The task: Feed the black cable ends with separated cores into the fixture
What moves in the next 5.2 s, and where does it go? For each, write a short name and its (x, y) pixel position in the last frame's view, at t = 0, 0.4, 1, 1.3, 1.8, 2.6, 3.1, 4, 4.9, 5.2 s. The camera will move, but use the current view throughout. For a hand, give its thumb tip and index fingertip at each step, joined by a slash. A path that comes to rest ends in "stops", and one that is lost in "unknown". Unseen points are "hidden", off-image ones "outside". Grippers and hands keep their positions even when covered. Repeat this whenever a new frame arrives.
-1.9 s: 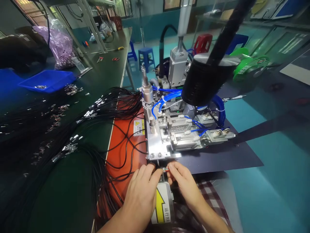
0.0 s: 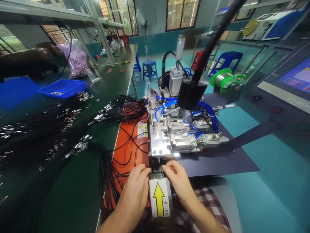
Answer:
black cable with separated cores: (155, 169) (151, 170) (150, 169) (143, 152) (140, 152) stops
black cable with separated cores: hidden hidden hidden hidden hidden (166, 199) (169, 183) (166, 177) (164, 178) (162, 177)
left hand: (146, 178)/(152, 169) (136, 183)/(145, 171) (136, 182)/(145, 171) (137, 162)/(145, 155) (118, 199)/(128, 208) (162, 206)/(167, 211) (171, 186)/(168, 189) (167, 176)/(167, 184) (167, 171)/(164, 178) (162, 167)/(161, 175)
right hand: (163, 164)/(168, 171) (163, 165)/(168, 171) (179, 175)/(180, 186) (179, 178)/(179, 188) (190, 181)/(192, 194) (173, 193)/(175, 198) (181, 172)/(177, 176) (173, 174)/(172, 180) (166, 180)/(170, 191) (162, 178)/(163, 188)

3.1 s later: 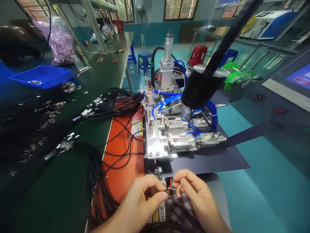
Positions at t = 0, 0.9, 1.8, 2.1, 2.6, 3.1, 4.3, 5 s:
black cable with separated cores: (166, 190) (163, 184) (161, 185) (159, 184) (162, 184) (162, 190) (163, 192) (163, 194)
left hand: (168, 194)/(164, 197) (165, 183)/(164, 191) (165, 178)/(161, 186) (159, 173)/(157, 182) (165, 186)/(161, 190) (163, 189)/(161, 198) (165, 191)/(161, 199) (166, 194)/(162, 202)
right hand: (180, 177)/(175, 182) (171, 181)/(170, 187) (163, 187)/(168, 200) (159, 185)/(160, 196) (164, 189)/(167, 199) (165, 186)/(166, 192) (165, 192)/(168, 196) (170, 189)/(170, 194)

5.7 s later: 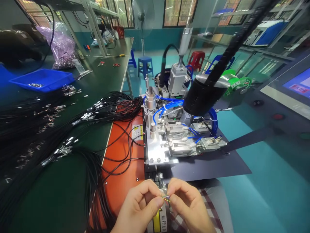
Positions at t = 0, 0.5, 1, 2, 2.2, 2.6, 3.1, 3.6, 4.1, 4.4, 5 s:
black cable with separated cores: (163, 197) (160, 192) (165, 193) (165, 191) (164, 191) (163, 190) (159, 188) (161, 176) stops
left hand: (166, 198)/(163, 205) (160, 189)/(158, 196) (170, 190)/(164, 195) (169, 189)/(164, 198) (166, 188)/(163, 197) (167, 189)/(163, 199) (159, 190)/(157, 190) (148, 181)/(160, 177) (148, 182)/(160, 175) stops
right hand: (168, 195)/(169, 200) (162, 184)/(164, 193) (165, 180)/(170, 190) (168, 185)/(170, 198) (167, 183)/(168, 193) (165, 188)/(165, 194) (168, 178)/(172, 189) (165, 170)/(168, 179) stops

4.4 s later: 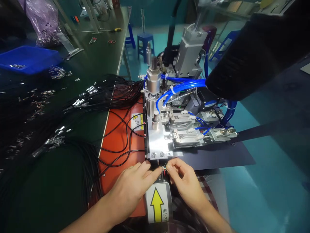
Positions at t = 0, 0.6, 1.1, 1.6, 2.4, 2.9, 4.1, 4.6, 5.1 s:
black cable with separated cores: (163, 168) (162, 168) (162, 169) (161, 170) (159, 172) stops
left hand: (147, 177)/(161, 168) (149, 177)/(161, 168) (151, 176)/(161, 168) (149, 176)/(161, 171) (151, 177)/(160, 172) (150, 176)/(160, 171) (149, 178)/(156, 174) (149, 178)/(156, 176) (148, 177)/(155, 177)
right hand: (166, 164)/(168, 172) (167, 165)/(168, 172) (169, 166)/(168, 172) (165, 164)/(168, 172) (167, 166)/(166, 171) (168, 167)/(166, 173) (168, 172)/(168, 179) (166, 168)/(168, 176) (165, 164)/(166, 171)

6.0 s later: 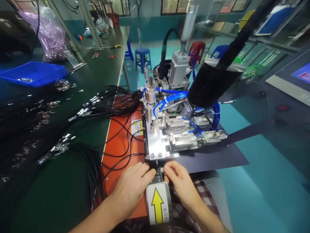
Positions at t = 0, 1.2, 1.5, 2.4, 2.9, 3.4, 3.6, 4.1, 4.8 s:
black cable with separated cores: (158, 170) (156, 173) (145, 177) (134, 153) stops
black cable with separated cores: hidden hidden hidden hidden hidden (163, 195) (166, 194) (174, 213) (188, 216)
left hand: (149, 176)/(155, 174) (145, 186)/(154, 173) (135, 199)/(136, 177) (134, 181)/(137, 163) outside (134, 197)/(137, 200) (138, 202)/(140, 203) (183, 219)/(176, 211) (194, 217)/(190, 224)
right hand: (164, 163)/(166, 172) (165, 165)/(167, 174) (165, 166)/(166, 174) (183, 178)/(181, 186) (202, 184)/(199, 192) (183, 205)/(180, 187) (187, 197)/(184, 191) (177, 207)/(178, 209) (186, 202)/(191, 215)

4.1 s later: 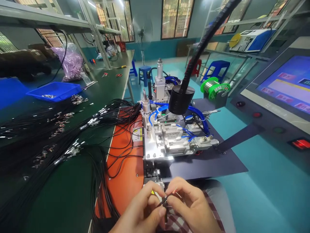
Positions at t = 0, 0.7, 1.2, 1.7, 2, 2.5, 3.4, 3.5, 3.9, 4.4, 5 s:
black cable with separated cores: (163, 201) (175, 203) (171, 202) (162, 180) (161, 180) (162, 180) (160, 182) (160, 182) (160, 182) (164, 193) (161, 188)
left hand: (169, 202)/(166, 201) (177, 201)/(176, 210) (172, 205)/(172, 207) (162, 180)/(163, 186) (162, 180)/(162, 185) (163, 177)/(162, 183) (161, 178)/(158, 184) (161, 179)/(157, 185) (162, 179)/(157, 185) (165, 193)/(161, 196) (164, 184)/(158, 190)
right hand: (167, 198)/(168, 199) (175, 194)/(178, 204) (172, 193)/(171, 204) (165, 179)/(166, 185) (164, 178)/(165, 184) (166, 177)/(167, 183) (162, 184)/(164, 194) (162, 183)/(165, 193) (161, 178)/(166, 189) (162, 183)/(166, 192) (165, 184)/(168, 190)

